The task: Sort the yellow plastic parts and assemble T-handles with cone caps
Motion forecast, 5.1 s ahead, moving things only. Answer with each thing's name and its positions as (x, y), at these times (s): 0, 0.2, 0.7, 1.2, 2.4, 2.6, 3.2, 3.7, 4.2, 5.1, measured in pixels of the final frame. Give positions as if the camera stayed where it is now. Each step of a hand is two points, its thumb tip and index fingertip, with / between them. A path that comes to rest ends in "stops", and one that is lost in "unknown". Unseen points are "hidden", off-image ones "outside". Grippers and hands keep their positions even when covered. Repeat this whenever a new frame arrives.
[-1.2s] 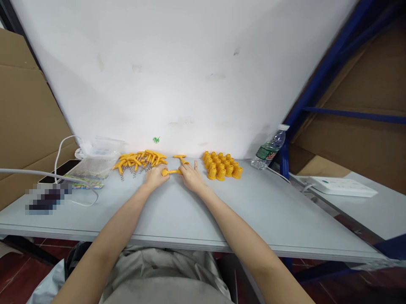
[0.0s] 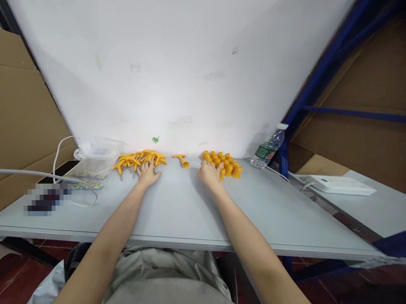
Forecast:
yellow cone cap: (198, 167) (201, 168) (207, 170) stops
yellow T-handle corkscrew: (180, 157) (180, 157) (180, 157) (177, 163) (166, 167) (167, 169) (167, 169) (159, 161) (147, 161) hidden
yellow cone cap: (185, 164) (185, 164) (183, 162) (187, 168) (178, 168) (180, 169) (181, 168) (189, 162) (196, 168) (199, 167)
left hand: (160, 171)/(152, 158) (156, 168)/(152, 159) (158, 167)/(153, 158) (155, 168)/(156, 161) (164, 168)/(167, 162) (166, 170)/(169, 164) (166, 171)/(168, 165) (157, 165)/(158, 161) (147, 164)/(151, 160) (142, 167)/(149, 158)
right hand: (203, 170)/(199, 165) (205, 168)/(201, 164) (182, 171)/(180, 163) (187, 170)/(189, 165) (179, 171)/(176, 166) (182, 170)/(179, 170) (185, 168)/(181, 168) (188, 164)/(187, 161) (196, 166)/(194, 163) (201, 167)/(198, 159)

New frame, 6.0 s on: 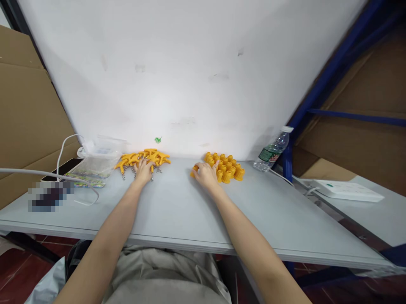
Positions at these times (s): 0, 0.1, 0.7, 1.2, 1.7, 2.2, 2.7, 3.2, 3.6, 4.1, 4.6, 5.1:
yellow cone cap: (193, 172) (193, 173) (188, 172) (185, 170) (183, 170) (183, 168) stops
yellow T-handle corkscrew: hidden (151, 161) (159, 162) (162, 165) (167, 170) (167, 167) stops
left hand: (146, 171)/(155, 165) (147, 171)/(156, 165) (154, 164)/(157, 160) (157, 166)/(161, 162) (167, 171)/(170, 167) (166, 169)/(168, 165) stops
right hand: (195, 169)/(194, 170) (193, 170)/(193, 169) (187, 176)/(185, 172) (186, 174)/(182, 168) (185, 173)/(180, 165) (187, 167)/(188, 172) (186, 168)/(186, 168) (187, 164)/(186, 162) (186, 168)/(184, 160) (187, 166)/(184, 162) stops

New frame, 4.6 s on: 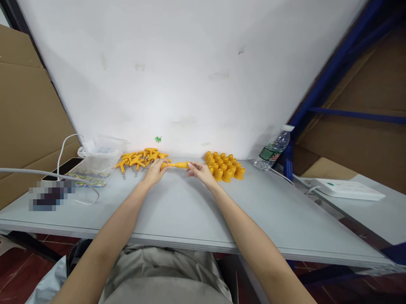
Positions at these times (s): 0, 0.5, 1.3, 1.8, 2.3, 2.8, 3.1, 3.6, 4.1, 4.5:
yellow cone cap: (211, 170) (211, 170) (211, 170) (211, 170) (211, 170) (211, 170) hidden hidden hidden (187, 170)
yellow cone cap: (183, 165) (182, 165) (183, 164) (183, 165) (183, 166) (190, 164) (198, 160) (200, 162) (201, 163) (202, 164)
yellow T-handle corkscrew: (166, 165) (166, 164) (167, 164) (167, 165) (168, 165) (188, 156) (197, 157) stops
left hand: (169, 166)/(168, 164) (168, 166)/(168, 163) (169, 165)/(169, 163) (170, 166)/(170, 163) (171, 167)/(170, 163) (169, 167)/(170, 161) (168, 167)/(170, 163) (168, 168)/(170, 166) (165, 170)/(168, 171) (152, 165)/(158, 159)
right hand: (187, 163)/(185, 165) (186, 165)/(185, 165) (186, 167)/(184, 159) (186, 162)/(185, 166) (186, 162)/(186, 166) (191, 168)/(189, 163) (199, 165)/(195, 162) (201, 165)/(199, 162) (203, 171)/(198, 165) (183, 175)/(184, 172)

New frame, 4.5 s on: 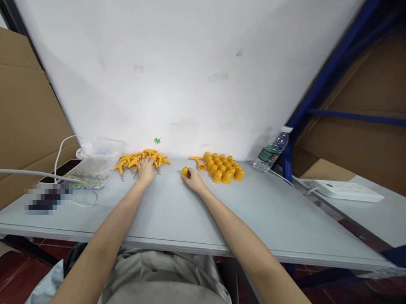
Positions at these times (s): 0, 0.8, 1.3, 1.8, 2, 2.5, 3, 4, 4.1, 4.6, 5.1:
yellow T-handle corkscrew: hidden (150, 154) (158, 166) (159, 167) (162, 170) stops
left hand: (151, 167)/(157, 161) (149, 157)/(153, 152) (155, 167)/(157, 162) (156, 169)/(159, 163) (160, 171)/(164, 165) (161, 172)/(164, 167) (161, 171)/(164, 166) (163, 170)/(165, 165) stops
right hand: (182, 176)/(183, 174) (184, 174)/(185, 170) (182, 173)/(186, 167) (182, 172)/(183, 165) (180, 171)/(180, 164) (181, 171)/(181, 172) (183, 163)/(182, 173) (184, 161)/(186, 172) (184, 162)/(185, 171) (182, 168)/(181, 165) (182, 169)/(182, 165)

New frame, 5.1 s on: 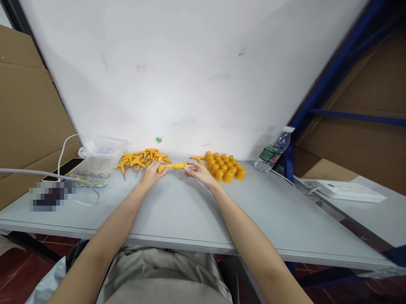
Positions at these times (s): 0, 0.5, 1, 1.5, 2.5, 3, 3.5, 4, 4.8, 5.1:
yellow cone cap: (181, 166) (182, 167) (182, 167) (183, 169) (196, 162) (197, 161) (199, 161) (200, 164) stops
yellow T-handle corkscrew: (164, 167) (164, 168) (164, 168) (165, 168) (192, 157) stops
yellow cone cap: (219, 176) (219, 176) (219, 176) (219, 176) (219, 176) (219, 176) (219, 176) (205, 175) (185, 173) (186, 172)
left hand: (166, 169)/(165, 164) (168, 170)/(165, 165) (169, 170)/(166, 164) (169, 170)/(166, 165) (167, 169)/(169, 163) (166, 170)/(170, 165) (167, 170)/(170, 166) (163, 170)/(168, 170) (139, 169)/(141, 160) (138, 169)/(142, 164)
right hand: (183, 168)/(183, 164) (183, 162)/(188, 171) (183, 160)/(187, 169) (185, 161)/(184, 171) (195, 167)/(196, 163) (196, 168)/(194, 162) (197, 168)/(196, 161) (213, 162)/(213, 158) (180, 176)/(184, 176) (185, 175)/(183, 169)

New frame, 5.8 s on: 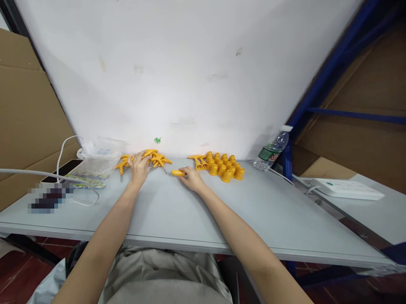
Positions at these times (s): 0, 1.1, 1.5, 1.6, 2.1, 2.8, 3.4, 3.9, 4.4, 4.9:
yellow cone cap: (178, 173) (183, 170) (182, 175) (182, 175) (178, 174) (180, 167) stops
yellow T-handle corkscrew: (147, 155) (165, 172) (157, 167) (157, 167) (157, 167) (163, 167) stops
left hand: (143, 162)/(152, 159) (162, 172)/(167, 167) (154, 169)/(157, 162) (154, 170)/(157, 162) (155, 169)/(157, 160) (163, 170)/(165, 164) stops
right hand: (180, 176)/(178, 171) (182, 174)/(181, 169) (186, 178)/(183, 175) (186, 178)/(183, 174) (181, 177)/(181, 173) (180, 171)/(181, 164) (181, 166)/(182, 165) (183, 163)/(183, 167) (184, 161)/(184, 167) (182, 164)/(181, 164)

